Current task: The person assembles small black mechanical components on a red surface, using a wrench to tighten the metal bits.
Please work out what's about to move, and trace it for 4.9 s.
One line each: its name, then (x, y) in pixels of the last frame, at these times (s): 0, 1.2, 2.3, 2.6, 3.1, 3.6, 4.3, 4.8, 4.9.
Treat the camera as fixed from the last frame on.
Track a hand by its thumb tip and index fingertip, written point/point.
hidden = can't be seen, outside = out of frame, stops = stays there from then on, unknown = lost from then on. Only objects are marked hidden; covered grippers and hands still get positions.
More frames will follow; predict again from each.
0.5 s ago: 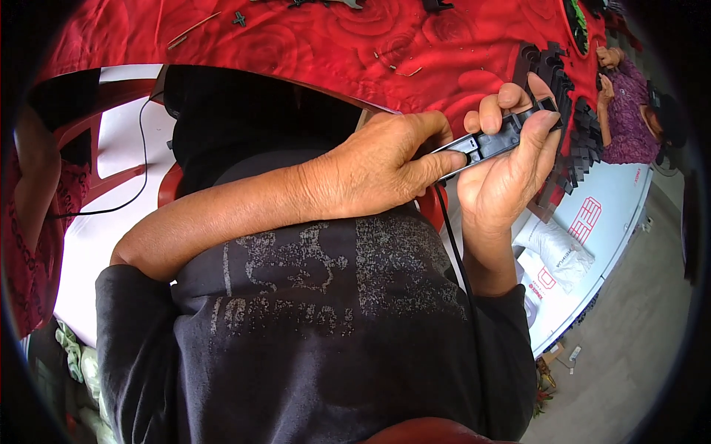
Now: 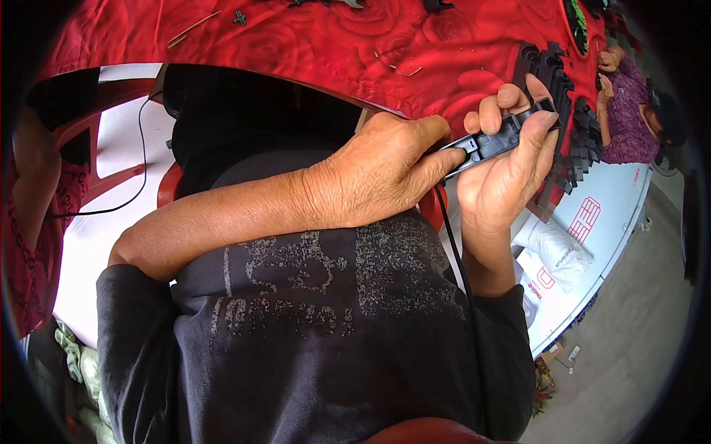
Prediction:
long black plastic channel piece: (491, 143) (502, 154) (491, 146) (493, 144) (496, 146) (493, 144) (490, 148) stops
left hand: (452, 163)/(436, 151) (472, 167)/(444, 199) (431, 174)/(436, 168) (441, 164)/(438, 160) (444, 164)/(437, 164) (444, 163)/(438, 165) (439, 166)/(440, 169) (439, 169)/(448, 172) (441, 168)/(448, 173)
right hand: (558, 118)/(530, 80) (561, 133)/(540, 88) (579, 127)/(546, 80) (581, 127)/(551, 82) (584, 131)/(555, 86) (581, 129)/(552, 85) (577, 131)/(550, 85) (575, 132)/(543, 84) (574, 132)/(544, 84)

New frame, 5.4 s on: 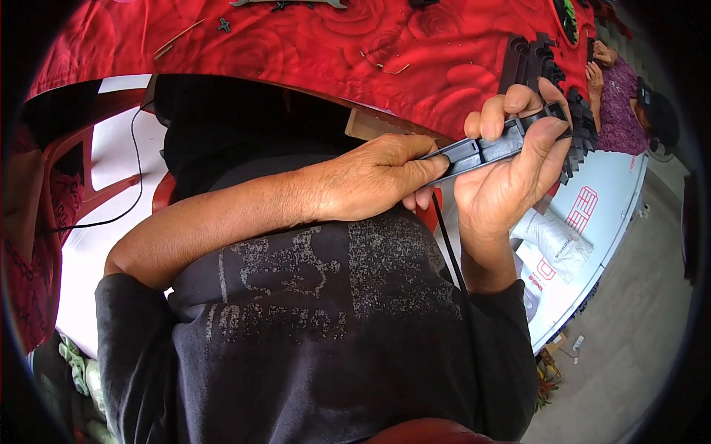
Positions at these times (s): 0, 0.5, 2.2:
left hand: (451, 162)/(436, 187) (465, 160)/(435, 198) (465, 158)/(419, 203)
right hand: (567, 130)/(544, 82) (575, 141)/(549, 88) (556, 155)/(528, 102)

